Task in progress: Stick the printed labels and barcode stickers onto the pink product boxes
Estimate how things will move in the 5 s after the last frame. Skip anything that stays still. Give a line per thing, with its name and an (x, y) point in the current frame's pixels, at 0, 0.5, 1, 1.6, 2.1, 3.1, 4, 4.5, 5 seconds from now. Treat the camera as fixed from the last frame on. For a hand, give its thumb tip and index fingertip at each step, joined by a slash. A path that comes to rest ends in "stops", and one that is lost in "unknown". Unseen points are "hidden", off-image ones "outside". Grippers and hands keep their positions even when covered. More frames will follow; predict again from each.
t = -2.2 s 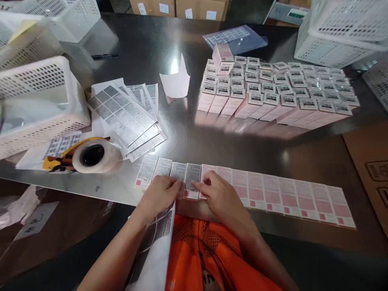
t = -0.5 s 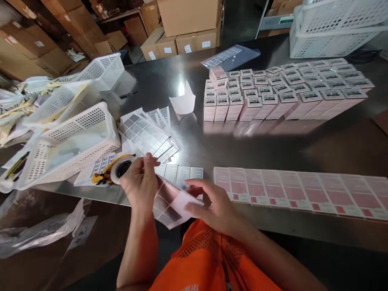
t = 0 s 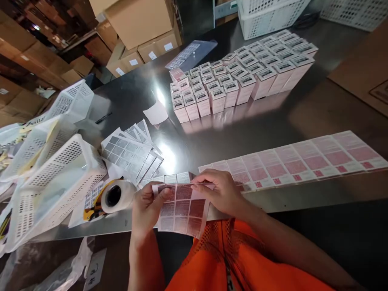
silver label sheet: (182, 209) (184, 207) (185, 206) (187, 210) (191, 212) (176, 203) (184, 252) (190, 255) (192, 259)
silver printed label: hidden hidden hidden hidden hidden (194, 213) (211, 172) (211, 178) (209, 181)
left hand: (168, 189)/(166, 189) (170, 185)/(169, 185) (170, 188)/(168, 187) (175, 190)/(176, 191) (183, 194)/(186, 193) (162, 179)/(160, 178) (203, 185)/(196, 167) (204, 184)/(201, 197) (205, 187)/(203, 201)
right hand: (194, 185)/(191, 185) (199, 180)/(192, 181) (199, 177)/(193, 179) (195, 182)/(190, 186) (194, 186)/(189, 189) (189, 217)/(189, 222) (213, 171)/(207, 165) (216, 163)/(210, 163) (210, 166)/(204, 168)

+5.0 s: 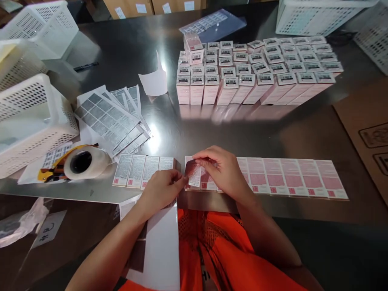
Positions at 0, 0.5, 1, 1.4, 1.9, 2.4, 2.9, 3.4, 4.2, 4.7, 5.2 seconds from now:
silver label sheet: (155, 244) (159, 239) (163, 231) (163, 230) (163, 230) (163, 229) (163, 229) (163, 231) (162, 239) (140, 246) (121, 243)
silver printed label: (193, 173) (192, 171) (193, 170) (193, 170) (193, 170) (193, 170) (193, 170) (193, 170) (192, 170) (191, 171) (179, 172)
pink product box: (193, 176) (193, 176) (193, 176) (193, 176) (193, 176) (193, 176) (193, 176) (193, 174) (191, 174) (191, 174) (179, 175)
left hand: (187, 177)/(181, 190) (187, 175)/(184, 189) (186, 174)/(184, 187) (186, 173)/(183, 187) (186, 173)/(183, 187) (186, 173)/(182, 187) (188, 173)/(184, 187) (190, 171)/(184, 187) (184, 172)/(179, 191) (154, 170)/(152, 180) (118, 175)/(117, 179)
right hand: (199, 158)/(193, 159) (193, 157)/(199, 145) (195, 156)/(199, 146) (195, 156)/(199, 147) (195, 156)/(198, 148) (195, 157)/(199, 146) (202, 154)/(204, 143) (196, 163)/(199, 147) (195, 168)/(198, 151) (196, 192)/(194, 159) (178, 196)/(175, 159)

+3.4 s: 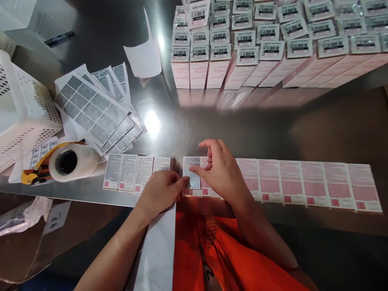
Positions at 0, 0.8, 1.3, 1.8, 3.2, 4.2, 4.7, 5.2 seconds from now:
silver label sheet: (155, 252) (155, 261) (131, 264) (112, 256) (159, 220) (153, 206) (132, 261) (166, 253)
silver printed label: (192, 173) (191, 174) (190, 176) (176, 174) hidden (177, 166) stops
silver printed label: hidden hidden hidden hidden (155, 198) (141, 217) (228, 180) (228, 164)
pink product box: (192, 176) (190, 176) (190, 178) (177, 177) hidden (177, 166) stops
left hand: (188, 176)/(181, 194) (182, 178)/(176, 199) (144, 178)/(145, 185) (103, 184)/(105, 185) (150, 187)/(159, 176) (138, 168)/(142, 175) (169, 171)/(163, 192) (207, 185)/(195, 199)
right hand: (195, 166)/(200, 147) (194, 172)/(198, 152) (195, 199)/(193, 165) (176, 201)/(170, 162) (176, 186)/(172, 186) (157, 233)/(153, 243) (229, 189)/(247, 167) (223, 168)/(232, 159)

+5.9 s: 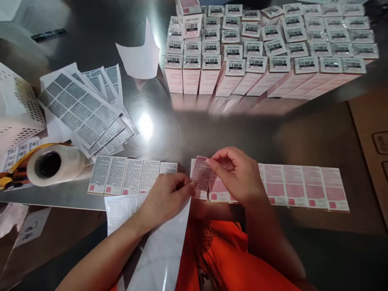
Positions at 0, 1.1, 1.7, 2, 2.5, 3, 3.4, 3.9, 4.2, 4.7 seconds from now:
silver label sheet: (161, 245) (164, 241) (164, 241) (164, 241) (161, 242) (160, 248) (162, 256) (158, 266) (120, 258) (107, 236)
silver printed label: (201, 173) (200, 175) (199, 175) (200, 175) (199, 177) (199, 176) (198, 177) (195, 179) (194, 176) (185, 173)
pink product box: (199, 180) (199, 180) (199, 180) (199, 180) (200, 180) (199, 179) (199, 181) (196, 185) (195, 182) (184, 178)
left hand: (195, 182)/(185, 196) (192, 181)/(189, 197) (192, 180)/(188, 197) (193, 181)/(186, 197) (194, 182)/(184, 198) (189, 182)/(187, 195) (189, 183)/(185, 196) (178, 184)/(170, 202) (128, 183)/(128, 201) (89, 182)/(99, 185)
right hand: (208, 159)/(212, 162) (203, 159)/(207, 164) (202, 159)/(207, 165) (204, 161)/(209, 156) (203, 162)/(209, 153) (202, 177)/(205, 160) (201, 181)/(204, 163) (197, 185)/(201, 167) (196, 202)/(189, 196) (172, 203)/(171, 195)

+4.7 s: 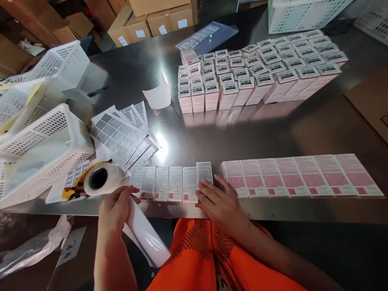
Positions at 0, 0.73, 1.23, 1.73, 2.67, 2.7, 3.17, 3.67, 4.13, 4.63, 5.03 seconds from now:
silver label sheet: (145, 234) (182, 203) (167, 217) (191, 209) (176, 174) (177, 173) (177, 190) (181, 204) (184, 196) (168, 198) (164, 241)
silver printed label: (205, 174) (192, 171) stops
silver printed label: hidden hidden hidden hidden hidden hidden hidden (205, 193) (205, 177) (229, 245) (219, 170)
pink product box: (205, 178) (192, 172) stops
pink product box: (358, 175) (358, 175) (350, 177) (317, 170) stops
left hand: (132, 186)/(136, 191) (157, 154)/(162, 168) (153, 169)/(155, 181) (163, 154)/(166, 175) (149, 194)/(130, 159) (151, 193)/(135, 159) (139, 192)/(139, 192) (164, 179)/(162, 177) (170, 168)/(166, 169) (153, 166)/(151, 166) (196, 177)/(201, 184)
right hand: (197, 201)/(195, 194) (206, 217)/(207, 181) (325, 177)/(359, 173) (212, 207)/(211, 176) (196, 191)/(195, 155) (196, 190)/(194, 158) (204, 197)/(203, 191) (210, 184)/(210, 180) (214, 172)/(208, 169) (232, 247)/(237, 246) (221, 173)/(224, 156)

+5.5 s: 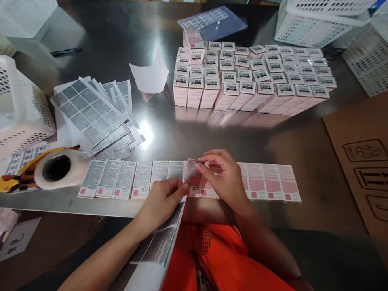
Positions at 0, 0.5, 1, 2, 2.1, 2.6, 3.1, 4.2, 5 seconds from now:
silver label sheet: (156, 249) (161, 243) (160, 241) (159, 242) (159, 243) (154, 245) (152, 252) (133, 261) (177, 203)
left hand: (188, 183)/(180, 199) (186, 181)/(183, 197) (186, 180)/(178, 195) (186, 180)/(177, 194) (186, 180)/(178, 194) (188, 180)/(181, 195) (189, 179)/(179, 195) (142, 171)/(138, 191) (170, 176)/(167, 177)
right hand: (198, 165)/(199, 162) (193, 161)/(194, 163) (193, 160)/(194, 164) (193, 161)/(193, 163) (196, 159)/(196, 151) (202, 172)/(190, 170) (200, 183)/(191, 182) (194, 201)/(190, 190) (196, 184)/(192, 181)

